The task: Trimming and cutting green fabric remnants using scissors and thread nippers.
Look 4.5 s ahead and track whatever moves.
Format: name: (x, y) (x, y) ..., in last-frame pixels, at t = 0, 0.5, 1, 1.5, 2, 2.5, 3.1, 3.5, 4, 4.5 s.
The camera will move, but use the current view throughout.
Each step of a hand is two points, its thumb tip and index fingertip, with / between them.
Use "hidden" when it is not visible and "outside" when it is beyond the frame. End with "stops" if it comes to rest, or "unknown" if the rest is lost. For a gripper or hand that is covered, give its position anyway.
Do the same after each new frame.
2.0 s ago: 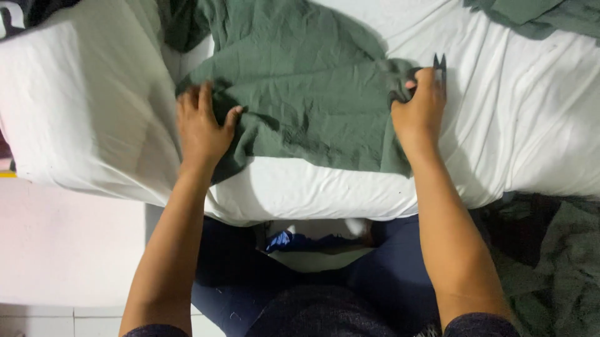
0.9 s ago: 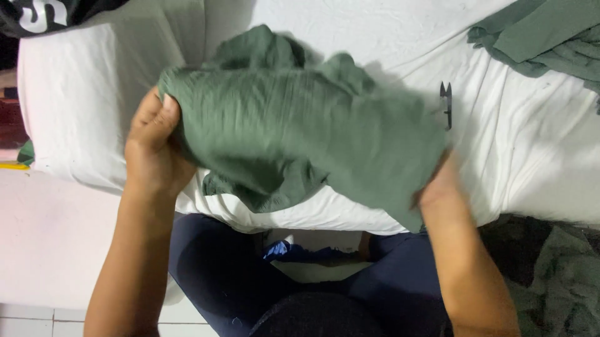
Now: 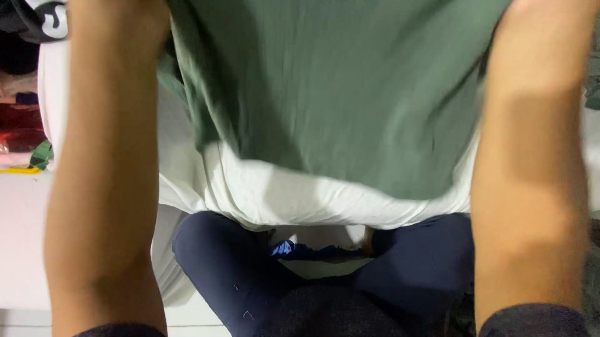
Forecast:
green V-neck shirt with black tag: (333, 84) (317, 71) (319, 103) (321, 96) (317, 94) (319, 94) (321, 97) (321, 98) (324, 95) (315, 112)
black-handled scissors: (449, 104) (464, 88) (436, 129) (350, 119) (346, 121) (333, 110) (350, 155) (410, 107) (382, 116) (342, 116)
left hand: (146, 6)/outside (206, 110)/(190, 91) (222, 164)/(227, 158) (288, 129)/(291, 117) (302, 115)/(303, 102) (308, 130)/(305, 134) (293, 146)/(289, 139) (294, 130)/(291, 108) (294, 123)/(288, 126) (302, 151)/(300, 149)

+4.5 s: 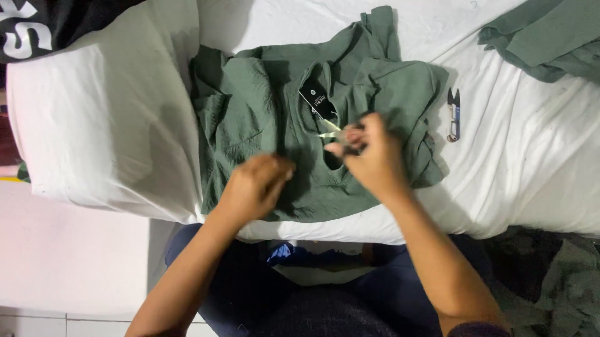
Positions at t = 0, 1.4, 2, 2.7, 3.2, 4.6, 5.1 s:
black-handled scissors: (339, 135) (358, 121) (383, 105) (401, 113) (406, 93) (358, 147) (394, 125)
left hand: (295, 176)/(292, 173) (292, 133)/(291, 133) (276, 114)/(268, 105) (264, 134)/(264, 134) (256, 93)/(252, 87) (275, 207)/(295, 181) (279, 161)/(275, 146)
right hand: (334, 149)/(358, 127) (355, 126)/(369, 113) (383, 125)/(395, 107) (401, 122)/(415, 114) (398, 104)/(417, 98) (365, 159)/(368, 139) (382, 145)/(404, 117)

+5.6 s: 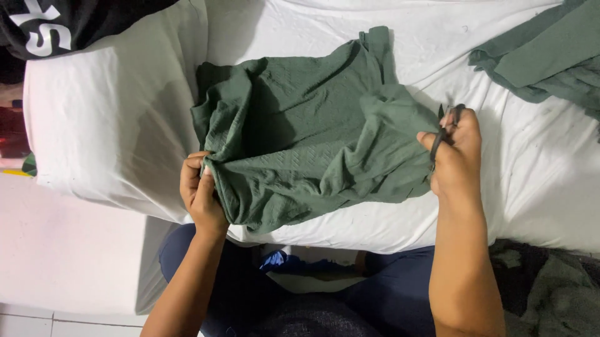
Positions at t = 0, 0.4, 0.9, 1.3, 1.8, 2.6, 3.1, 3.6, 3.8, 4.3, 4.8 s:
green V-neck shirt with black tag: (314, 136) (309, 130) (317, 134) (301, 133) (291, 138) (305, 139) (303, 139) (294, 142) (294, 142) (296, 146) (293, 139)
black-handled scissors: (443, 129) (488, 127) (477, 122) (376, 135) (360, 185) (412, 93) (408, 98) (433, 119) (420, 144) (323, 244) (318, 293)
left hand: (208, 166)/(210, 170) (347, 181)/(349, 150) (251, 174)/(242, 147) (238, 174)/(212, 145) (219, 181)/(218, 178) (327, 131)/(323, 139) (335, 89)/(331, 91) (294, 246)/(274, 235) (278, 242)/(268, 230) (300, 218)/(287, 184) (293, 225)/(280, 178)
right hand: (421, 131)/(445, 123) (450, 137)/(479, 129) (433, 124)/(467, 119) (366, 138)/(388, 124) (350, 193)/(363, 174) (396, 107)/(413, 97) (398, 105)/(417, 96) (405, 120)/(430, 115) (386, 158)/(408, 140) (312, 222)/(325, 225) (304, 269)/(316, 273)

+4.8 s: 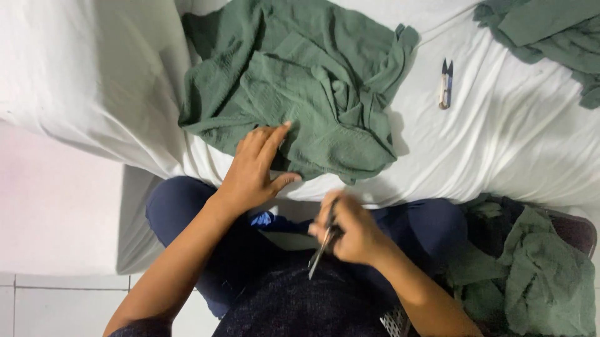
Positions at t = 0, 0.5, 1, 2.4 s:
green V-neck shirt with black tag: (292, 89) (295, 83) (299, 82) outside
black-handled scissors: (326, 239) (326, 182) (315, 203) outside
left hand: (296, 175)/(287, 123) (296, 174)/(292, 146) (294, 175)/(289, 145) outside
right hand: (311, 217)/(324, 220) (316, 166)/(322, 160) (315, 182)/(320, 186) outside

